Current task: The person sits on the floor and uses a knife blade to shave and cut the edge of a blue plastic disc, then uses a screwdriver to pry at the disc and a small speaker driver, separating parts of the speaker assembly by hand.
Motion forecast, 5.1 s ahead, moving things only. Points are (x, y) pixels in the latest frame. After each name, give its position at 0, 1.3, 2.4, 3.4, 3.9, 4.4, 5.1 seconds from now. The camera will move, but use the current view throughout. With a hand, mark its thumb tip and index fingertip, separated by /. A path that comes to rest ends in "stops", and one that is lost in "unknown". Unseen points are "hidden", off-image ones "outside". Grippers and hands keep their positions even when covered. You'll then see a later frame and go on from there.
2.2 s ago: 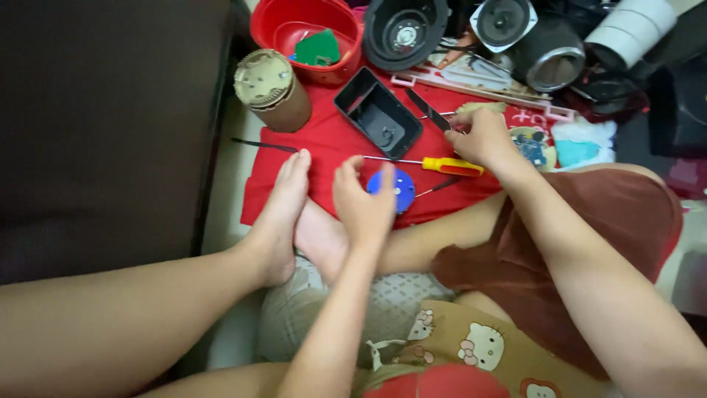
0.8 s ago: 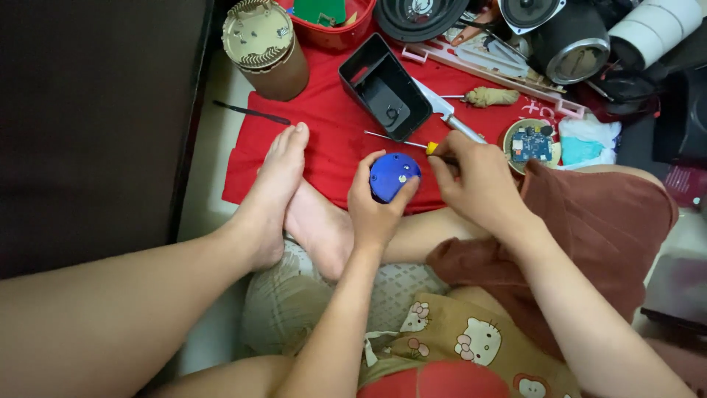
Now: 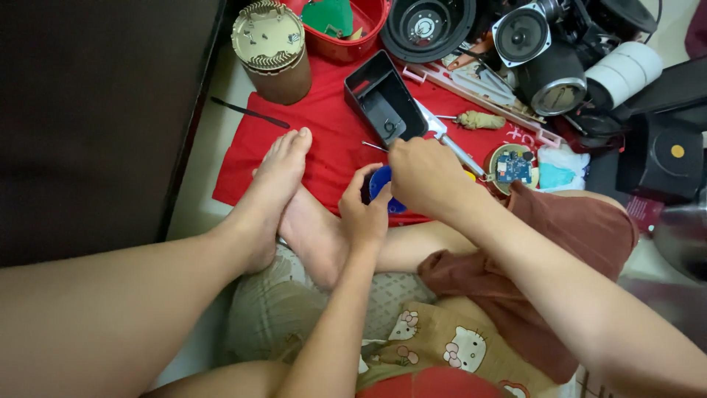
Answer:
blue round speaker housing: (383, 188) (396, 190) (407, 190) stops
left hand: (392, 183)/(383, 165) (396, 186)/(387, 165) (412, 161)/(407, 168) (412, 160)/(410, 163) stops
right hand: (401, 172)/(404, 167) (420, 179)/(409, 161) (414, 157)/(424, 161) (402, 159)/(403, 162) (425, 158)/(422, 159) (422, 154)/(426, 158) (417, 156)/(407, 158)

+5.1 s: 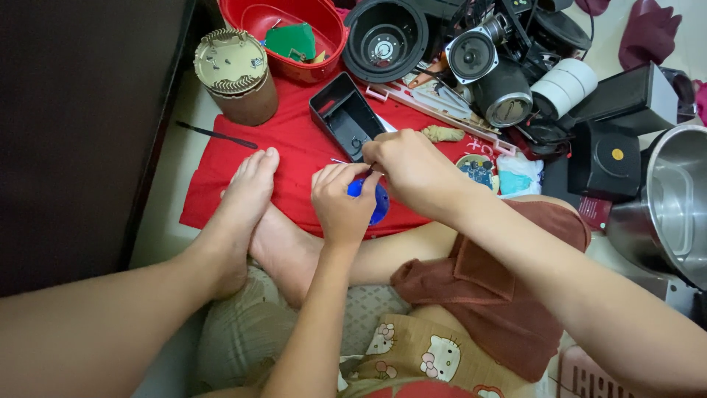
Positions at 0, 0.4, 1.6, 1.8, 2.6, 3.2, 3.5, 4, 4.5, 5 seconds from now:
right hand: (378, 168)/(369, 170) (383, 163)/(385, 167) (377, 167)/(376, 170) (368, 170)/(377, 170) (375, 167)/(374, 172) (365, 167)/(367, 169) (375, 165)/(379, 166) (376, 172)/(378, 169) (373, 174)/(375, 177) (370, 170)/(377, 171)

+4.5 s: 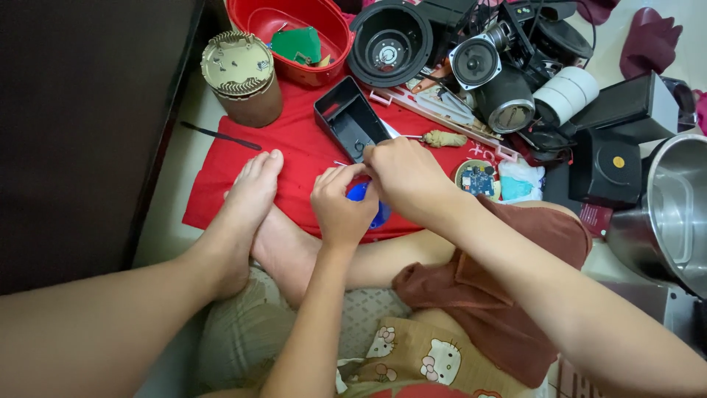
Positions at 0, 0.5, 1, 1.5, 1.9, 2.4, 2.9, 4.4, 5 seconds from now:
blue round speaker housing: (373, 205) (372, 205) (374, 205) (371, 201) (372, 205) (367, 199) (371, 199) (328, 193) (379, 216)
small black screwdriver: hidden hidden hidden hidden hidden (372, 170) (418, 173) (401, 206) (401, 206)
left hand: (374, 177)/(371, 174) (375, 176)/(371, 177) (374, 178)/(368, 177) (378, 182)/(377, 176) (377, 184)/(375, 182) (388, 196)/(363, 167) (398, 221)/(373, 174) (307, 170)/(334, 157) (310, 181)/(313, 174)
right hand: (377, 175)/(379, 177) (375, 171)/(381, 171) (375, 168)/(388, 172) (378, 167)/(381, 170) (379, 167)/(388, 173) (389, 174)/(389, 177) (412, 170)/(413, 166) (317, 221)/(349, 173) (365, 229)/(393, 192)

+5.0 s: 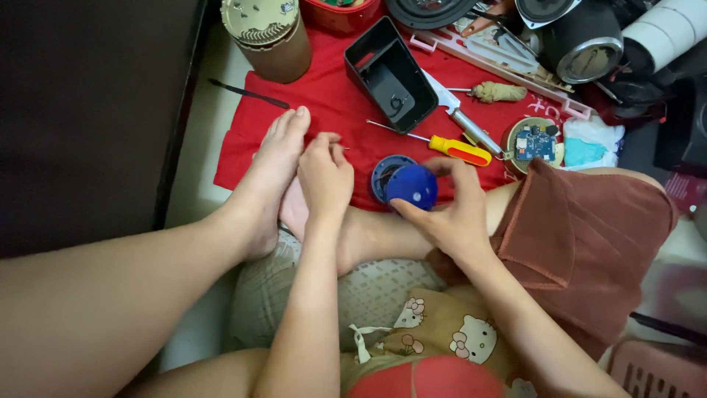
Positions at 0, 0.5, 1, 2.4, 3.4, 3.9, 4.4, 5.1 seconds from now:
steel knife: (456, 113) (456, 113) (456, 113) (456, 113) (464, 112) (440, 85) (483, 103) (453, 124)
brown towel: (574, 249) (574, 249) (574, 249) (599, 265) (565, 256) stops
left hand: (338, 148)/(341, 141) (346, 146)/(331, 155) (343, 150)/(331, 149) (542, 187)/(537, 190) (393, 171)/(405, 185) (388, 142)/(403, 156) (409, 140)/(413, 145) (422, 136)/(415, 127)
right hand: (393, 202)/(426, 161) (462, 181)/(472, 172) (513, 177)/(529, 172) (589, 182)/(584, 183) (466, 133)/(467, 131) (450, 122)/(467, 111) (464, 136)/(451, 123) (443, 147)/(441, 119)

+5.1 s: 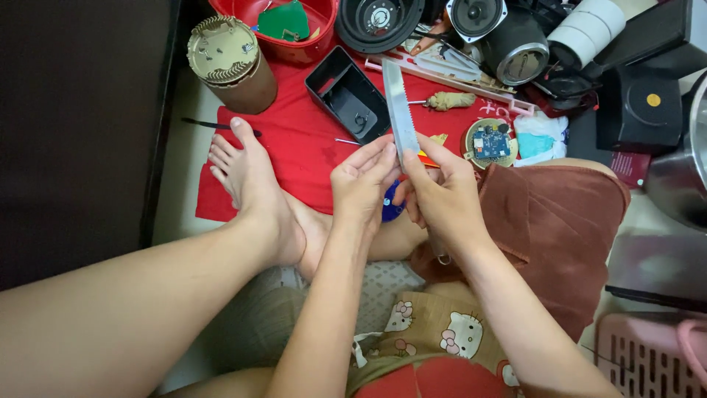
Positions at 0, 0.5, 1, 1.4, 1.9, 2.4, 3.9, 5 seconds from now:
steel knife: (407, 135) (401, 129) (405, 124) (404, 132) (404, 142) (402, 143) (410, 130) (547, 132)
left hand: (392, 145)/(386, 137) (395, 148)/(387, 142) (395, 152)/(390, 145) (397, 154)/(389, 146) (399, 166)/(390, 146) (399, 165)/(390, 148) (401, 159)/(384, 136) (231, 156)/(256, 166)
right hand: (410, 153)/(406, 128) (411, 162)/(406, 135) (422, 154)/(407, 139) (401, 165)/(398, 141) (409, 171)/(404, 150) (411, 174)/(406, 154) (414, 165)/(415, 138) (526, 154)/(525, 129)

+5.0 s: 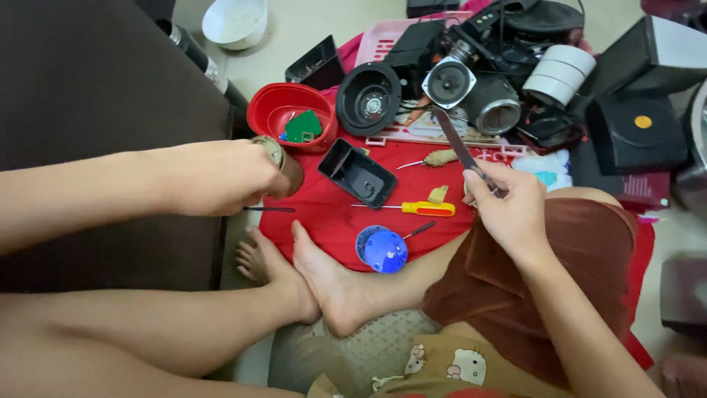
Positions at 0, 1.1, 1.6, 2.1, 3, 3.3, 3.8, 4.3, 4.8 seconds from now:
steel knife: (465, 156) (409, 150) (389, 148) (382, 156) (379, 158) (383, 155) (380, 157) (383, 157) (385, 155)
left hand: (252, 196)/(267, 201) (338, 193)/(344, 191) (377, 151)/(380, 158) (373, 162)/(378, 171) (377, 171)/(382, 177) stops
right hand: (472, 175)/(466, 157) (418, 175)/(410, 166) (396, 175)/(390, 160) (388, 183)/(381, 164) (386, 186)/(382, 159) (390, 182)/(384, 157) stops

